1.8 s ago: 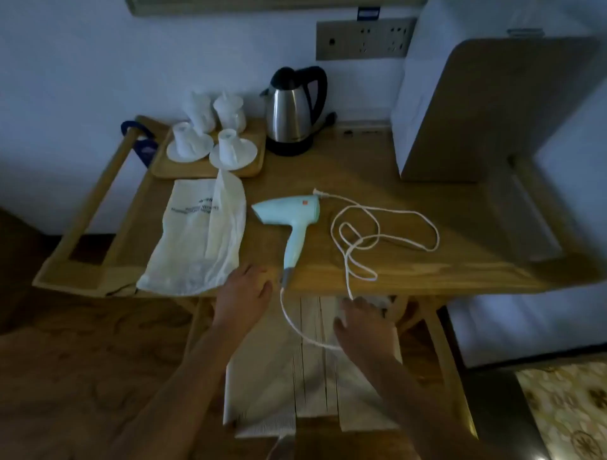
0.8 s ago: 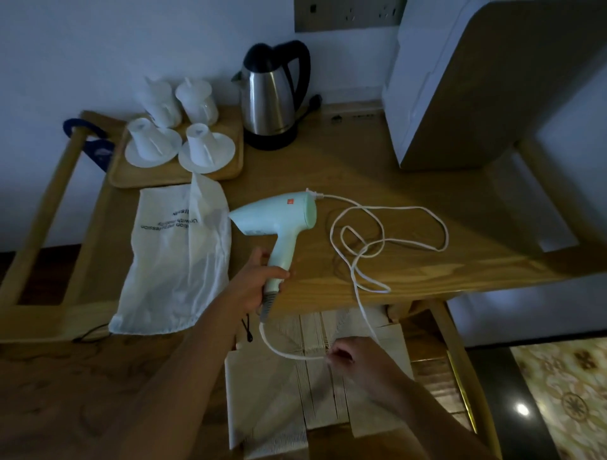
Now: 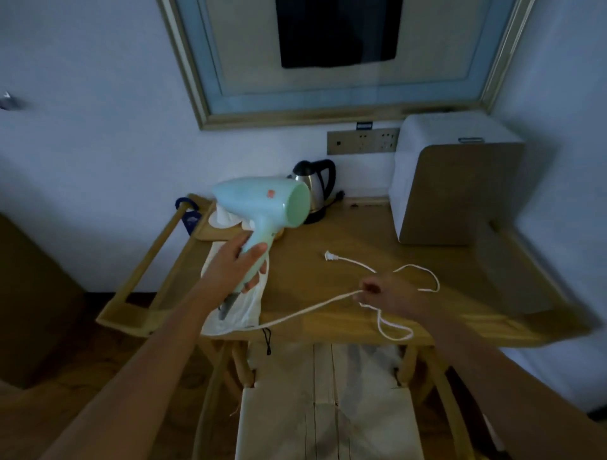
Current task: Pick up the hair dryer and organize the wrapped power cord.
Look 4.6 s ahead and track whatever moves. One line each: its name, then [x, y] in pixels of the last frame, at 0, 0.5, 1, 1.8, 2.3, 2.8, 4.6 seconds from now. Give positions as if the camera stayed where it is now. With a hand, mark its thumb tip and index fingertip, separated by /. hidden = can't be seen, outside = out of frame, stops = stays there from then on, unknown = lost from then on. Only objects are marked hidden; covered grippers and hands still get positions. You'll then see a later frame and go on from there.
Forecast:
mint green hair dryer with white cord: [266, 211] [236, 225] [291, 269] [279, 290] [252, 291] [262, 309] [239, 263]
left hand: [263, 241]/[268, 241] [233, 262]/[233, 256] [271, 309]/[271, 279] [256, 328]/[231, 260] [246, 304]/[241, 319] [242, 333]/[237, 320] [217, 286]/[235, 310]
right hand: [352, 296]/[367, 303] [367, 248]/[374, 260] [302, 183]/[302, 187] [322, 175]/[326, 192] [323, 247]/[327, 257] [343, 263]/[348, 274] [310, 346]/[312, 362]

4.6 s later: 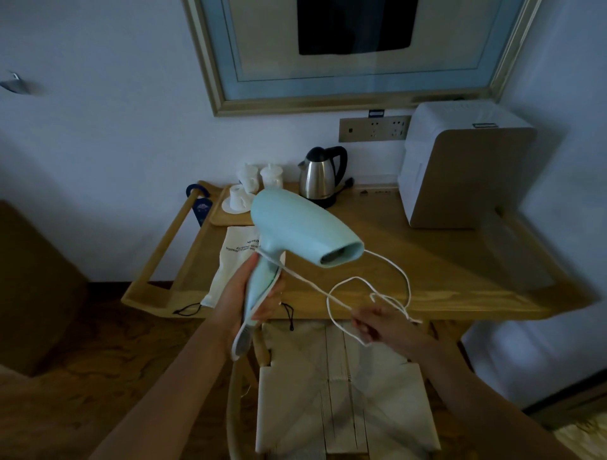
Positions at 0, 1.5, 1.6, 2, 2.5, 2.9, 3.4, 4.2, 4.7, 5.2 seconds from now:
mint green hair dryer with white cord: [287, 233] [294, 230] [303, 237] [360, 359] [307, 268] [320, 251] [302, 225] [323, 307] [313, 252] [294, 235]
right hand: [349, 312]/[351, 326] [339, 327]/[333, 344] [342, 321]/[348, 339] [331, 253]/[344, 254] [346, 297]/[325, 296] [341, 313]/[337, 334] [361, 313]/[357, 316] [320, 281]/[327, 303] [333, 309]/[332, 326] [349, 326]/[347, 336]

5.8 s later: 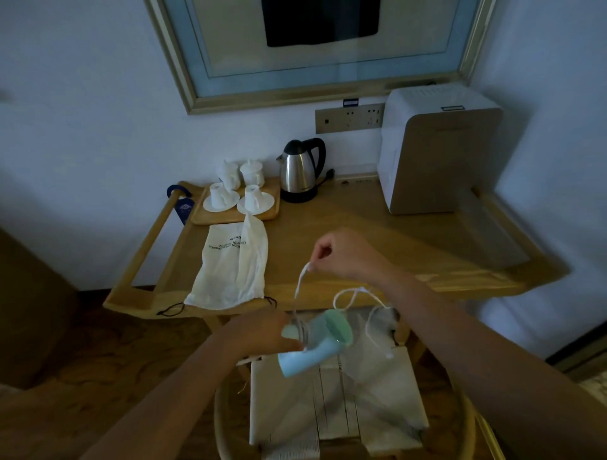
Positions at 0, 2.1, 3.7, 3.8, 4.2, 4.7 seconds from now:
mint green hair dryer with white cord: [319, 340] [330, 356] [300, 268] [325, 300] [332, 329] [287, 262]
left hand: [305, 346]/[299, 330] [310, 362]/[289, 350] [273, 321]/[273, 304] [287, 344]/[285, 312] [298, 347]/[291, 343] [277, 286]/[263, 288]

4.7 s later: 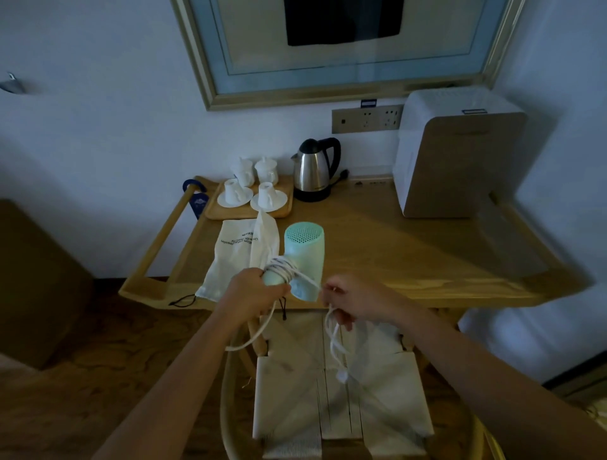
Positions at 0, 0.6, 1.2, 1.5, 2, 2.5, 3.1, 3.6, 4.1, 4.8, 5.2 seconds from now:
mint green hair dryer with white cord: [300, 260] [243, 244] [243, 224] [300, 221] [306, 241] [312, 239] [322, 255] [352, 370] [317, 283] [302, 238] [332, 281]
left hand: [289, 283]/[275, 285] [243, 266]/[229, 274] [239, 252]/[234, 265] [287, 256]/[281, 263] [300, 272]/[278, 259] [282, 261]/[298, 286] [277, 268]/[289, 301] [328, 369]/[301, 358] [289, 291]/[284, 318] [266, 256]/[279, 283] [276, 285]/[285, 316]
right hand: [318, 292]/[322, 304] [328, 302]/[334, 319] [349, 307]/[353, 305] [306, 279]/[294, 280] [322, 268]/[318, 282] [316, 295]/[311, 311] [336, 319]/[335, 318] [323, 294]/[335, 295] [319, 284]/[321, 301] [334, 321]/[331, 337] [347, 326]/[336, 316]

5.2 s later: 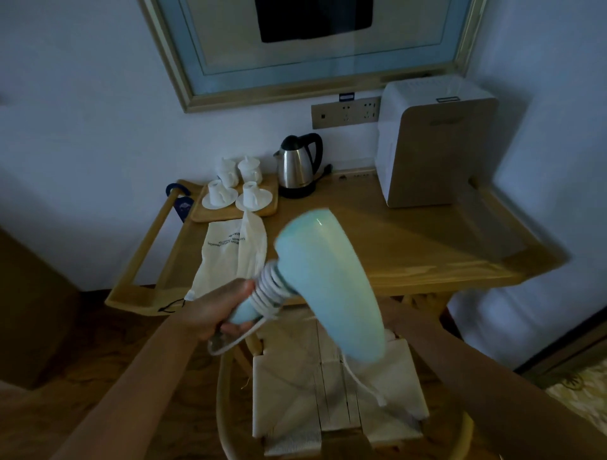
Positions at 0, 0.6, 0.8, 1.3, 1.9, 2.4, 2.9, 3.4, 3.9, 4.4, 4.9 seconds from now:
mint green hair dryer with white cord: [316, 273] [307, 319] [296, 280] [271, 258] [253, 229] [255, 208] [291, 226] [296, 247] [338, 338] [289, 267] [273, 230]
left hand: [255, 279]/[269, 310] [302, 315]/[277, 320] [274, 292]/[263, 313] [253, 273]/[251, 303] [229, 250]/[241, 282] [229, 238]/[250, 261] [257, 258]/[272, 280] [231, 278]/[259, 304] [309, 355]/[291, 348] [265, 296]/[267, 311] [239, 263]/[261, 280]
right hand: [335, 317]/[324, 308] [298, 291]/[303, 296] [302, 306]/[309, 314] [313, 300]/[330, 320] [328, 308]/[335, 325] [333, 303]/[332, 314] [299, 311]/[309, 328] [327, 335]/[329, 342] [310, 271]/[329, 274] [307, 303]/[316, 315] [315, 327]/[306, 344]

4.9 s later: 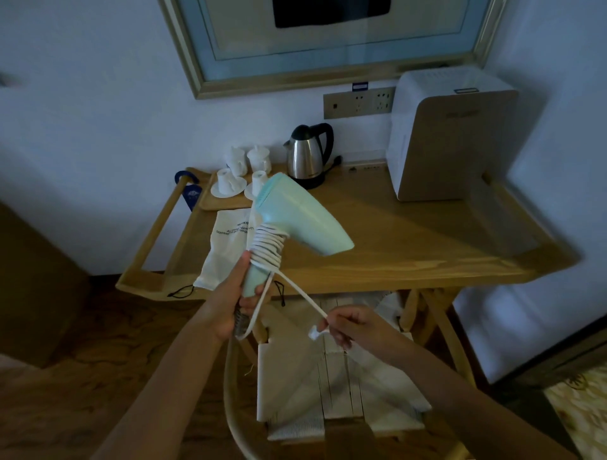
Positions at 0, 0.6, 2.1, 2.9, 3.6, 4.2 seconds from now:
mint green hair dryer with white cord: [287, 218] [385, 350] [307, 260] [266, 213] [382, 359] [306, 243]
left hand: [253, 250]/[274, 268] [321, 350]/[313, 351] [278, 284]/[280, 314] [249, 250]/[258, 277] [337, 379]/[328, 358] [280, 283]/[288, 299]
right hand: [326, 316]/[318, 332] [329, 269]/[333, 275] [336, 287]/[344, 294] [343, 319]/[340, 336] [339, 269]/[338, 269] [323, 291]/[317, 291]

